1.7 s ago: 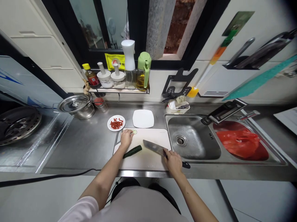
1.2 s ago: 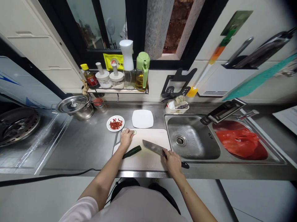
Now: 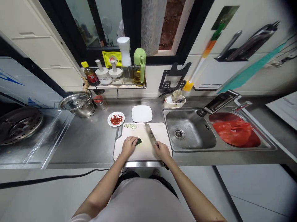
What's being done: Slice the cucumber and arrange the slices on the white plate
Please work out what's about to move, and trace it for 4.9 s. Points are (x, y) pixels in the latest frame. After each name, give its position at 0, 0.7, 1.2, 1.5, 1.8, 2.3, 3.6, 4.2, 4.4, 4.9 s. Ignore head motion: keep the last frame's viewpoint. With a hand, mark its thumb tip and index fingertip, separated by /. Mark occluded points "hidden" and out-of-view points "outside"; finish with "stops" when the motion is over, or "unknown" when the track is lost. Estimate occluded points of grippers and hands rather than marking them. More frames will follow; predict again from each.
kitchen knife with black handle: (153, 139) (147, 143) (145, 143) (145, 143) (145, 143) (148, 148) (145, 145) (144, 144) stops
right hand: (155, 144)/(155, 145) (150, 148)/(149, 148) (150, 148)/(149, 149) (149, 149)/(148, 149) (149, 150)/(148, 149) (152, 155)/(151, 155) (149, 152)/(148, 151) (148, 150)/(147, 149) (147, 150)/(146, 149) (147, 148)/(145, 148)

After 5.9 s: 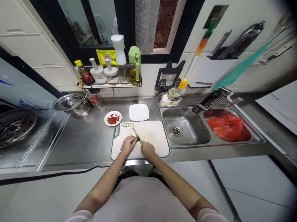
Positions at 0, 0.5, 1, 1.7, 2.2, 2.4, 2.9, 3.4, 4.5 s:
kitchen knife with black handle: (139, 139) (143, 145) (140, 140) (138, 136) (142, 144) (143, 145) (146, 141) (147, 142) (153, 141)
thin cucumber slice: hidden hidden hidden hidden hidden hidden (143, 138) (141, 137) (133, 127)
left hand: (136, 139)/(138, 138) (136, 139)/(138, 138) (136, 139)/(138, 138) (136, 139)/(138, 138) (136, 139)/(138, 138) (136, 139)/(138, 138) (134, 138)/(135, 135) (131, 135)/(132, 132) (132, 127)/(132, 128)
right hand: (144, 145)/(142, 145) (147, 151)/(146, 151) (144, 146)/(143, 145) (142, 143)/(141, 141) (146, 149)/(145, 149) (148, 151)/(147, 150) (152, 147)/(150, 145) (154, 146)/(151, 140) (161, 145)/(157, 139)

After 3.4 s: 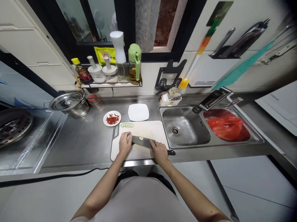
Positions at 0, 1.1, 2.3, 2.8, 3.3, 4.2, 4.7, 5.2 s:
kitchen knife with black handle: (147, 142) (153, 142) (152, 140) (152, 140) (151, 139) (147, 140) (145, 142) (143, 141)
thin cucumber slice: (141, 138) (133, 128) (133, 125) stops
left hand: (131, 135)/(131, 133) (131, 127)/(132, 128) (132, 126)/(132, 125) (130, 126)/(129, 125) (134, 138)/(135, 138) (134, 140)/(136, 139) stops
right hand: (154, 147)/(151, 141) (161, 146)/(157, 140) (160, 145)/(157, 138) (159, 144)/(156, 139) (157, 143)/(154, 139) (150, 145)/(150, 145) (147, 144)/(147, 146) (145, 145)/(146, 146)

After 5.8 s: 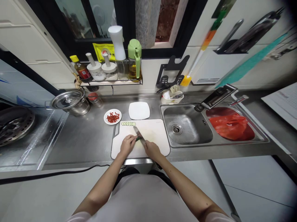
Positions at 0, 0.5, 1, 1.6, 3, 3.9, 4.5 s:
kitchen knife with black handle: (142, 139) (145, 146) (145, 144) (142, 142) (137, 134) (142, 143) (141, 141)
right hand: (145, 144)/(145, 145) (149, 151)/(149, 151) (149, 150)/(148, 150) (147, 147)/(145, 147) (141, 139)/(140, 139) (146, 148)/(146, 148) (145, 146)/(145, 146)

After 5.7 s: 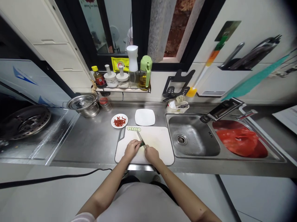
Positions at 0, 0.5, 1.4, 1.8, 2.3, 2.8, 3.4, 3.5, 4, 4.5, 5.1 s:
kitchen knife with black handle: (143, 142) (149, 144) (155, 147) (153, 147) (158, 147) (158, 146) (157, 146) (157, 145) (156, 144) (151, 145) (146, 144)
thin cucumber slice: hidden hidden (145, 141) (144, 139) (141, 131) stops
left hand: (139, 144)/(142, 142) (139, 143)/(141, 141) (146, 141)/(146, 139) (143, 138)/(144, 138) (138, 130)/(140, 129) (141, 130)/(142, 129) (140, 130)/(143, 130) (140, 130)/(142, 129) (136, 138)/(137, 136) (139, 144)/(141, 142) (140, 144)/(142, 143)
right hand: (147, 149)/(146, 149) (152, 150)/(152, 150) (158, 149)/(154, 143) (160, 151)/(157, 144) (166, 154)/(163, 146) (165, 152)/(163, 146) (165, 151)/(162, 145) (164, 151)/(162, 145) (161, 148)/(159, 145) (153, 148)/(153, 150) (150, 149)/(149, 150)

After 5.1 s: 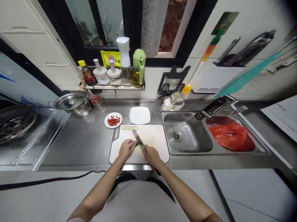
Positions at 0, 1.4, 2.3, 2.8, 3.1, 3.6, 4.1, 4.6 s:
kitchen knife with black handle: (141, 144) (145, 153) (142, 149) (141, 147) (140, 146) (138, 142) (138, 142) (141, 148)
right hand: (144, 148)/(144, 149) (150, 159)/(148, 159) (147, 154)/(145, 154) (145, 152)/(144, 152) (144, 151)/(143, 151) (142, 149)/(141, 148) (142, 149)/(141, 147) (145, 155)/(144, 154)

